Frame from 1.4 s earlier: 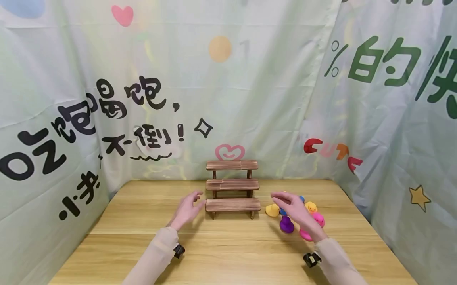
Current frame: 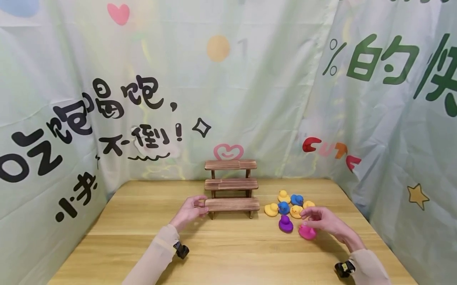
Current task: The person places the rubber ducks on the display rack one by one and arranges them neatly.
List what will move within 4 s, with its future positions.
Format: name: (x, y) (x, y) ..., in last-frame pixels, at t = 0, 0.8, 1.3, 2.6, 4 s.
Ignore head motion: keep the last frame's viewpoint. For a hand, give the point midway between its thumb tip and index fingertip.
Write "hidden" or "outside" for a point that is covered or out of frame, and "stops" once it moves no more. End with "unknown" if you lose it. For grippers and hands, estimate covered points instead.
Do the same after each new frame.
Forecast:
pink rubber duck: (307, 232) (306, 231) (304, 231) (297, 223) (283, 210)
right hand: (306, 222) (306, 227) (303, 230) (300, 222) (288, 209)

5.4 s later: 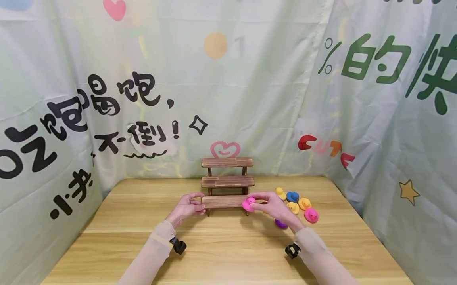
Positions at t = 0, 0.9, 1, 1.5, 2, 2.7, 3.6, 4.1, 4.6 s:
pink rubber duck: (248, 204) (236, 193) (234, 192) (228, 187) (225, 179) (222, 167) (222, 163) (221, 161) (219, 159)
right hand: (253, 203) (238, 193) (236, 191) (229, 187) (227, 179) (224, 166) (225, 161) (224, 159) (223, 156)

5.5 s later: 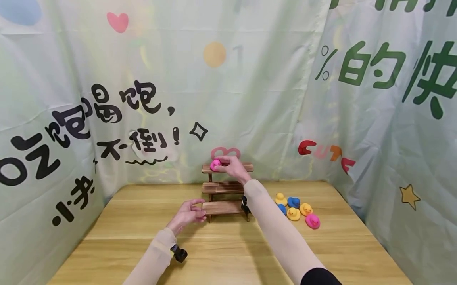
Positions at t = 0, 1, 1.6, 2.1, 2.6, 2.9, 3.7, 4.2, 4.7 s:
right hand: (218, 163) (216, 164) (217, 163) (218, 163) (226, 164) (231, 165) (240, 174) (248, 185) (257, 192)

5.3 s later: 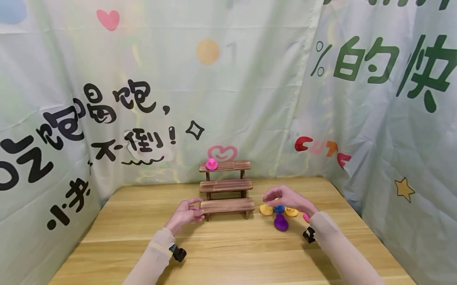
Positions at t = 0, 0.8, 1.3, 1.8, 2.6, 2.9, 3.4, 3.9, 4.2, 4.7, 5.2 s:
purple rubber duck: (281, 223) (281, 223) (280, 224) (275, 227) (272, 227) (271, 225) (267, 216) (264, 211) (262, 207) (258, 202) (254, 197)
right hand: (270, 203) (281, 217) (282, 221) (278, 225) (278, 226) (276, 224) (271, 215) (268, 209) (266, 206) (261, 202) (256, 197)

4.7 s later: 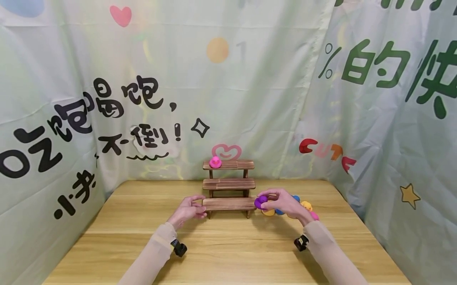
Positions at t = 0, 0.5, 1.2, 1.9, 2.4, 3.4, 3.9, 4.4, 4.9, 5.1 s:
purple rubber duck: (261, 202) (257, 196) (248, 190) (245, 187) (243, 185) (236, 171) (234, 164) (232, 162) stops
right hand: (264, 202) (258, 197) (251, 188) (248, 185) (246, 183) (239, 169) (237, 162) (235, 160) (232, 160) (231, 159)

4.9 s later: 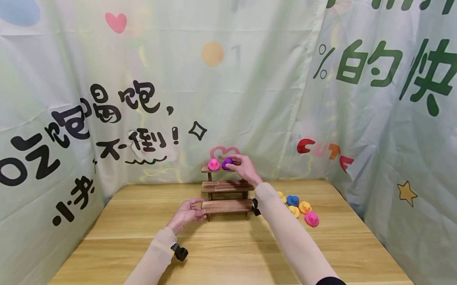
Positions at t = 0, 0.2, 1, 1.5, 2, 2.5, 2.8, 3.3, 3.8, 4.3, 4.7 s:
right hand: (230, 162) (229, 161) (229, 161) (230, 161) (234, 162) (236, 163) (239, 165) (242, 177) (254, 186) (265, 190) (275, 194)

